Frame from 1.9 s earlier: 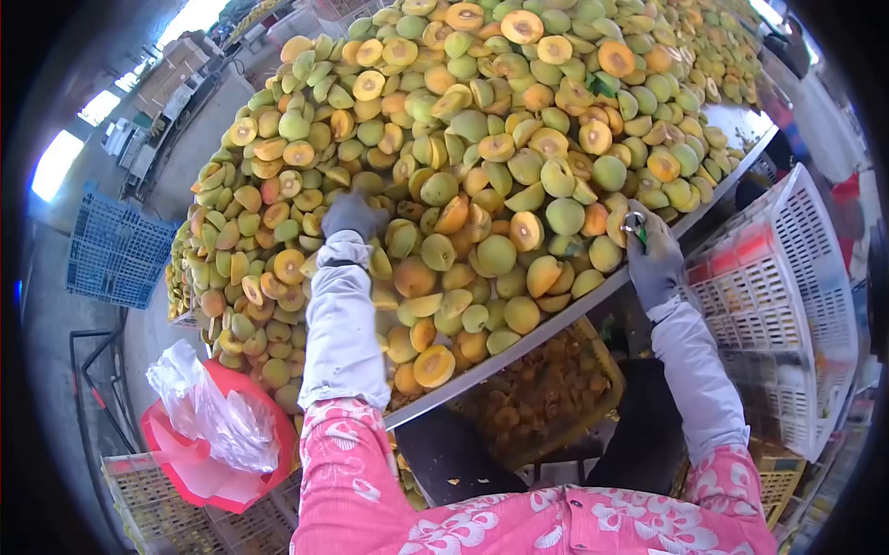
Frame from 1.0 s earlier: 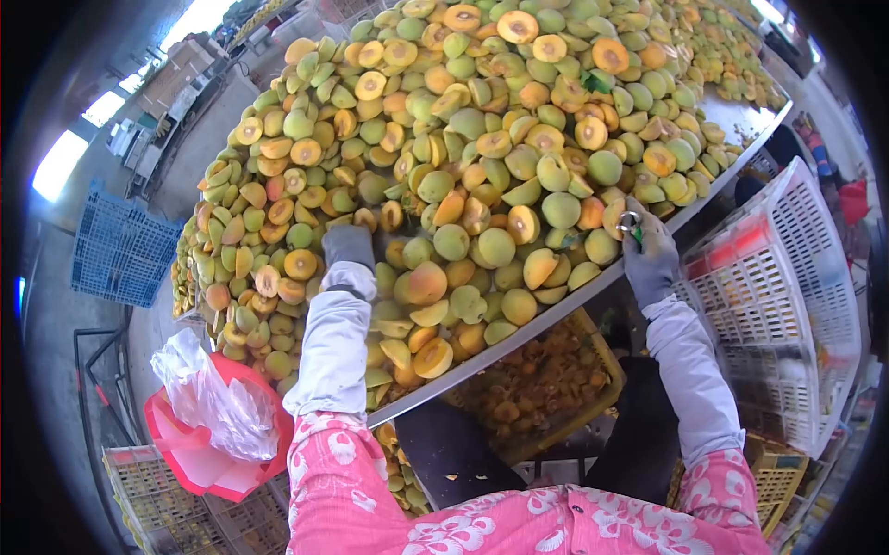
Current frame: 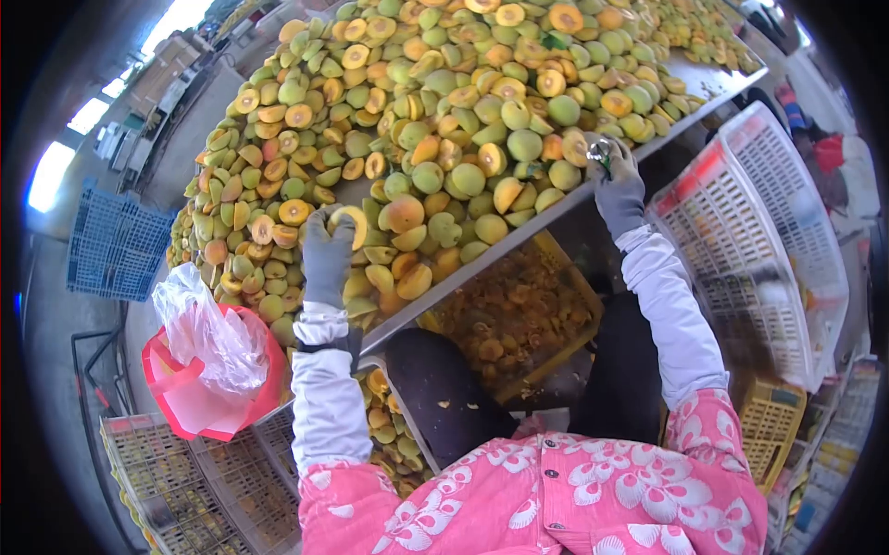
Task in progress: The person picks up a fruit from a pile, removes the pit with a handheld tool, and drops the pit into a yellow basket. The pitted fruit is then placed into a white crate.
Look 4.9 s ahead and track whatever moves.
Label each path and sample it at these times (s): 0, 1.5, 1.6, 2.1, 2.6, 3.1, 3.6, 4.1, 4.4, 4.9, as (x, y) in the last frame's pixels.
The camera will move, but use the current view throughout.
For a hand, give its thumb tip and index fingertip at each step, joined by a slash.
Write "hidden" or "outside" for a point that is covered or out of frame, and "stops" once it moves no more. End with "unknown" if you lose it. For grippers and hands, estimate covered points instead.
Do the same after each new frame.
green-handled metal pitting tool: (601, 155) (506, 412) (509, 423) (543, 395) (551, 418) (558, 440) (529, 415) (512, 337) (493, 346) (526, 316)
yellow-green peach half: (347, 226) (507, 409) (508, 407) (544, 388) (563, 399) (550, 413) (527, 382) (468, 350) (470, 350) (409, 399)
left hand: (346, 212)/(338, 206) (487, 404)/(511, 389) (484, 397)/(513, 390) (532, 377)/(544, 363) (555, 384)/(567, 374) (545, 394)/(569, 382) (507, 372)/(537, 357) (439, 339)/(460, 322) (460, 340)/(460, 327) (392, 385)/(393, 382)
right hand: (593, 154)/(600, 134) (505, 414)/(514, 426) (511, 423)/(519, 455) (541, 402)/(536, 439) (553, 412)/(553, 434) (557, 418)/(559, 458) (529, 398)/(539, 433) (501, 351)/(512, 347) (490, 355)/(503, 343) (525, 328)/(534, 319)

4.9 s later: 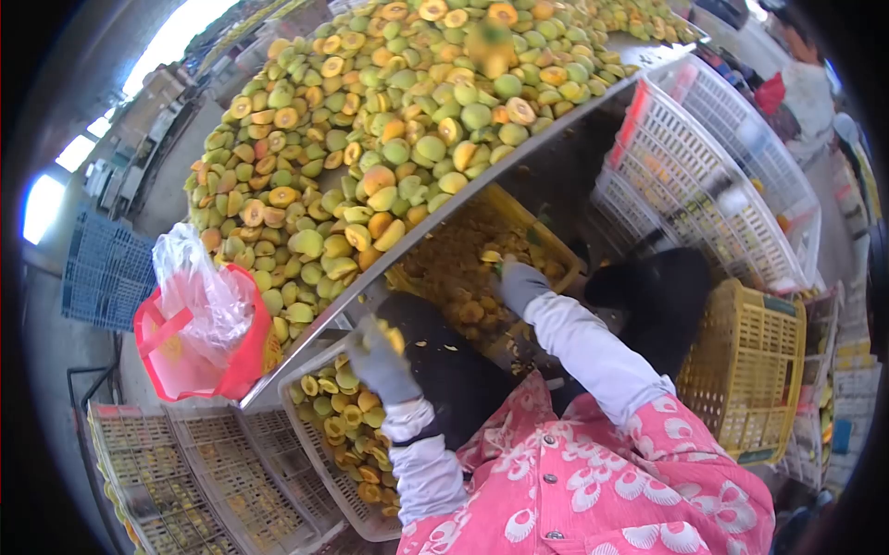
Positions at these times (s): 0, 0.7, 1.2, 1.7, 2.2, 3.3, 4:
green-handled metal pitting tool: (497, 265) (504, 265) (501, 285) (497, 313) (495, 317) (484, 305) (483, 271)
yellow peach half: hidden hidden hidden (457, 302) (483, 302) (466, 277) (424, 280)
left hand: (370, 319)/(372, 324) (306, 260)/(290, 240) (308, 269)/(284, 261) (415, 285)/(458, 270) (445, 288)/(474, 277) (440, 259)/(476, 261) (431, 255)/(423, 267)
right hand: (498, 275)/(506, 268) (512, 270)/(513, 266) (536, 317)/(533, 288) (489, 329)/(491, 330) (497, 319)/(497, 323) (487, 286)/(497, 322) (479, 279)/(493, 276)

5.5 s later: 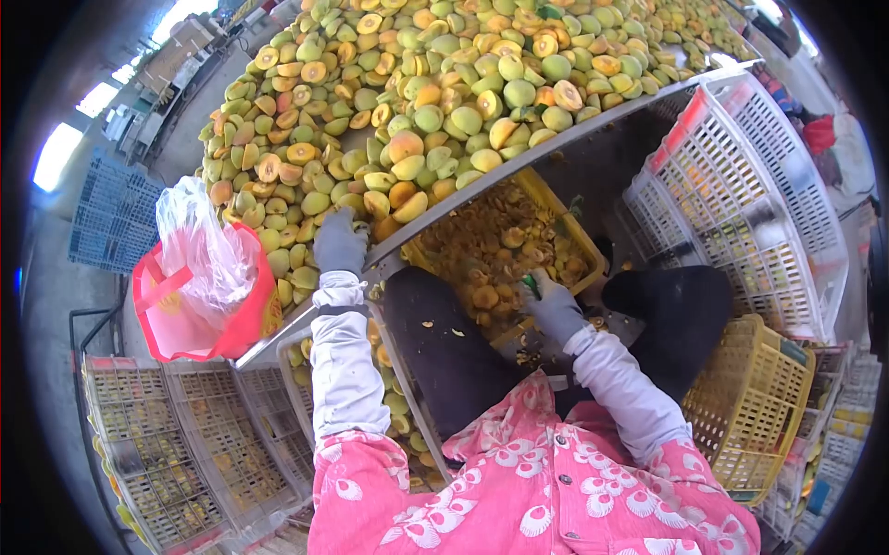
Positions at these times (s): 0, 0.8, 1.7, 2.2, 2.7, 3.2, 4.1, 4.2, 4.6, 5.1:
green-handled metal pitting tool: (528, 280) (488, 302) (501, 293) (500, 269) (497, 273) (513, 278) (524, 282) (538, 284) (476, 285) (480, 307)
yellow-green peach half: (356, 222) (469, 285) (499, 278) (471, 256) (480, 265) (473, 272) hidden hidden hidden hidden
yellow peach half: hidden hidden hidden hidden hidden hidden (361, 211) (375, 199) (434, 252) (465, 295)
left hand: (361, 227)/(347, 212) (422, 273)/(468, 257) (479, 247)/(510, 264) (443, 253)/(463, 238) (466, 253)/(476, 247) (453, 262)/(465, 245) (375, 215)/(354, 200) (387, 195)/(365, 182) (426, 244)/(434, 236) (416, 299)/(458, 255)
right hand: (521, 284)/(529, 278) (481, 314)/(486, 309) (497, 304)/(509, 345) (495, 272)/(489, 288) (500, 282)/(507, 274) (509, 291)/(518, 286) (518, 289)/(528, 275) (531, 289)/(535, 282) (472, 298)/(478, 287) (476, 323)/(486, 305)

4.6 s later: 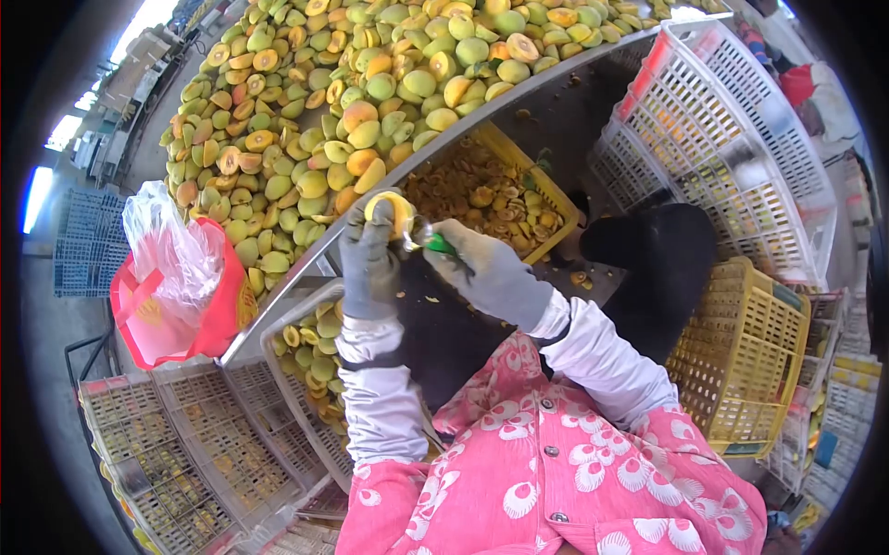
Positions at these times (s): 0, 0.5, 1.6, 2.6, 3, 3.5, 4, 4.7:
green-handled metal pitting tool: (435, 241) (440, 264) (462, 295) (464, 241) (458, 211) (442, 218) (480, 232) (498, 207)
yellow peach half: (389, 214) (421, 252) (442, 273) (439, 226) (435, 218) (425, 221) hidden hidden
large orange peach half: (369, 176) (369, 176) (369, 176) (369, 176) (369, 176) (369, 176) (369, 176) (458, 187)
left hand: (379, 206)/(388, 198) (367, 260)/(411, 212) (388, 267)/(434, 221) (402, 195)/(448, 193) (410, 195)/(429, 193) (406, 210)/(409, 204) (356, 185)/(340, 181) (464, 176)/(457, 160)
right hand: (431, 255)/(438, 244) (438, 281)/(447, 262) (453, 311)/(437, 284) (471, 248)/(479, 303) (461, 232)/(471, 216) (448, 234)/(463, 224) (477, 243)/(489, 237) (481, 198)/(475, 206)

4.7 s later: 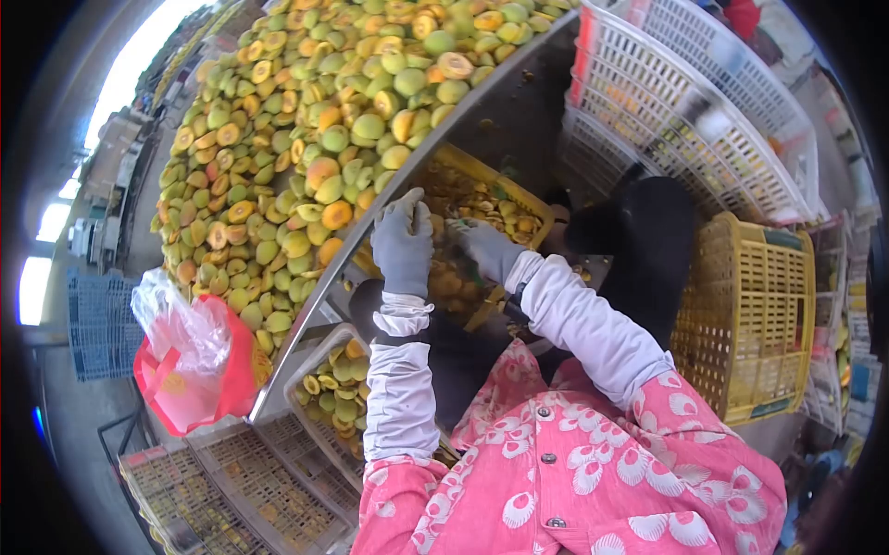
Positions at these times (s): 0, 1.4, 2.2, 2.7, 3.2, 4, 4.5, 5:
green-handled metal pitting tool: (463, 229) (516, 216) (473, 285) (450, 296) (436, 300) (440, 286) (455, 246) (456, 281)
large orange peach half: (421, 219) (486, 218) (414, 275) (418, 283) (407, 288) (437, 262) (430, 270) (421, 282)
left hand: (422, 209)/(413, 194) (472, 200)/(479, 194) (374, 272)/(401, 245) (373, 279)/(404, 255) (356, 291)/(380, 258) (395, 247)/(434, 230) (397, 268)/(423, 255) (399, 271)/(419, 258)
right hand: (443, 225)/(442, 233) (502, 213)/(500, 221) (451, 294)/(465, 305) (446, 312)/(463, 300) (432, 315)/(443, 298) (447, 299)/(472, 313) (431, 258)/(439, 265) (447, 300)/(460, 293)

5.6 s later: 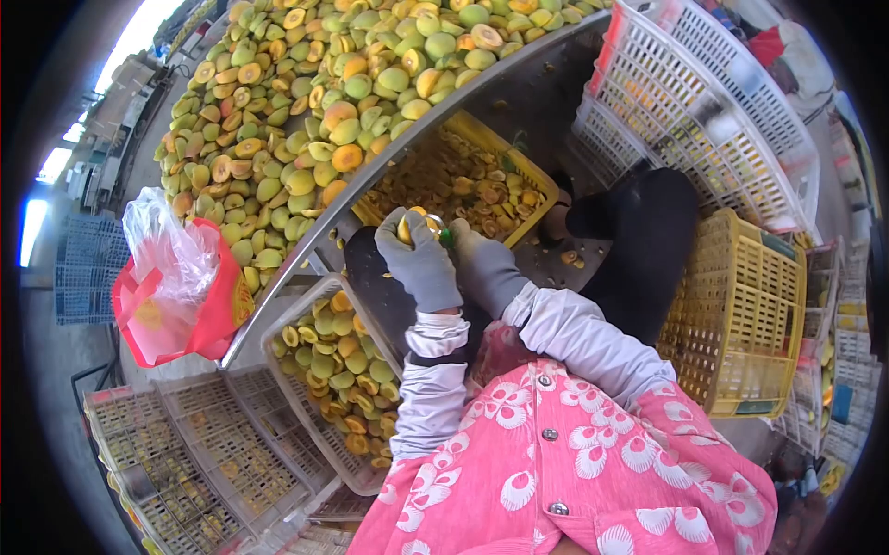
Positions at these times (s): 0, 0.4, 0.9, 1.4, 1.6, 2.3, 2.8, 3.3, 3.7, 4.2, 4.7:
green-handled metal pitting tool: (443, 234) (489, 211) (500, 233) (421, 219) (435, 214) (420, 256) (445, 201) (451, 199) (449, 198) (478, 208) (494, 211)
large orange peach half: (413, 226) (329, 290) hidden hidden hidden hidden hidden hidden hidden hidden hidden
yellow-green peach half: (300, 182) (300, 182) (301, 173) (382, 194) (404, 202) (385, 233) (448, 187) (432, 189) (413, 197) (317, 303) hidden
left hand: (411, 214)/(404, 213) (331, 281)/(322, 274) (310, 181)/(288, 159) (334, 183)/(377, 163) (349, 187)/(405, 168) (360, 211)/(394, 206) (420, 147)/(454, 173) (400, 176)/(450, 175) (380, 175)/(410, 176) (328, 291)/(323, 284) (357, 154)/(338, 151)
right hand: (448, 252)/(458, 236) (481, 218)/(495, 212) (488, 236)/(501, 232) (413, 228)/(431, 228) (426, 226)/(442, 227) (404, 283)/(408, 279) (444, 213)/(467, 253) (455, 203)/(474, 237) (444, 212)/(457, 205) (474, 213)/(484, 206) (484, 216)/(491, 213)

